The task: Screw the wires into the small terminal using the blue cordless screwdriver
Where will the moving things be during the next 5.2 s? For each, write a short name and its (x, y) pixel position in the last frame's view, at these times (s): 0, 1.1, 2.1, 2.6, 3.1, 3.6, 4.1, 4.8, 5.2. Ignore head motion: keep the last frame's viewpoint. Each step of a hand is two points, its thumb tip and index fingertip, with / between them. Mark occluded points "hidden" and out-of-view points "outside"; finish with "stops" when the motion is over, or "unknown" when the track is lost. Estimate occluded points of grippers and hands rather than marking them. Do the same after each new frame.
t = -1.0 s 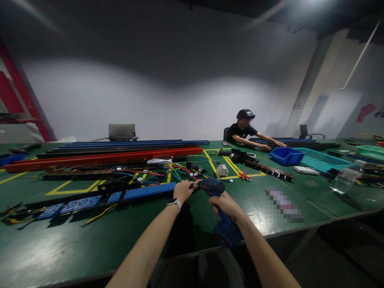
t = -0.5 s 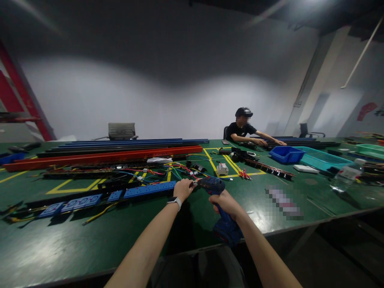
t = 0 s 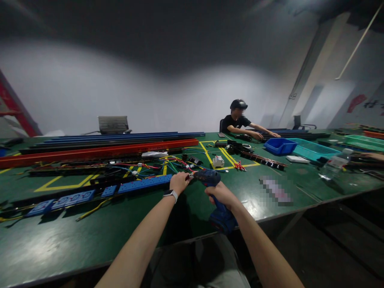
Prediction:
blue cordless screwdriver: (216, 194) (225, 180) (224, 186) (228, 188) stops
short red wire: hidden hidden hidden hidden hidden (237, 172) (204, 169) (197, 170) (198, 172)
left hand: (192, 178)/(189, 178) (189, 177)/(189, 176) (189, 176)/(189, 175) stops
right hand: (207, 192)/(209, 191) (234, 186)/(235, 169) (231, 194)/(228, 175) (239, 171)/(235, 167) unknown

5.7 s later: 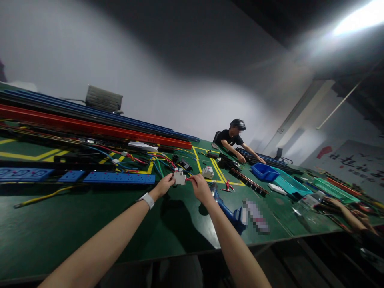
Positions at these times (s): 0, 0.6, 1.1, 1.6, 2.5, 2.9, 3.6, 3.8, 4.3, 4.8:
blue cordless screwdriver: (227, 211) (220, 207) (219, 207) (223, 201) (216, 210) (217, 210) (216, 209) (217, 210) (218, 212) (220, 211)
small gray terminal block: (179, 178) (180, 182) stops
short red wire: (190, 179) (194, 183) (193, 193) (192, 186) (191, 185) (190, 184) (189, 185) (189, 185) hidden hidden
left hand: (178, 179)/(179, 176) (180, 184)/(176, 182) (179, 190)/(178, 184) (178, 186)/(176, 182) (176, 185)/(177, 181) (175, 184)/(178, 182) (178, 185)/(178, 183) stops
right hand: (191, 179)/(188, 179) (213, 203)/(217, 182) (216, 210)/(215, 195) (218, 203)/(218, 186) (207, 202)/(207, 203) (208, 206)/(209, 207) stops

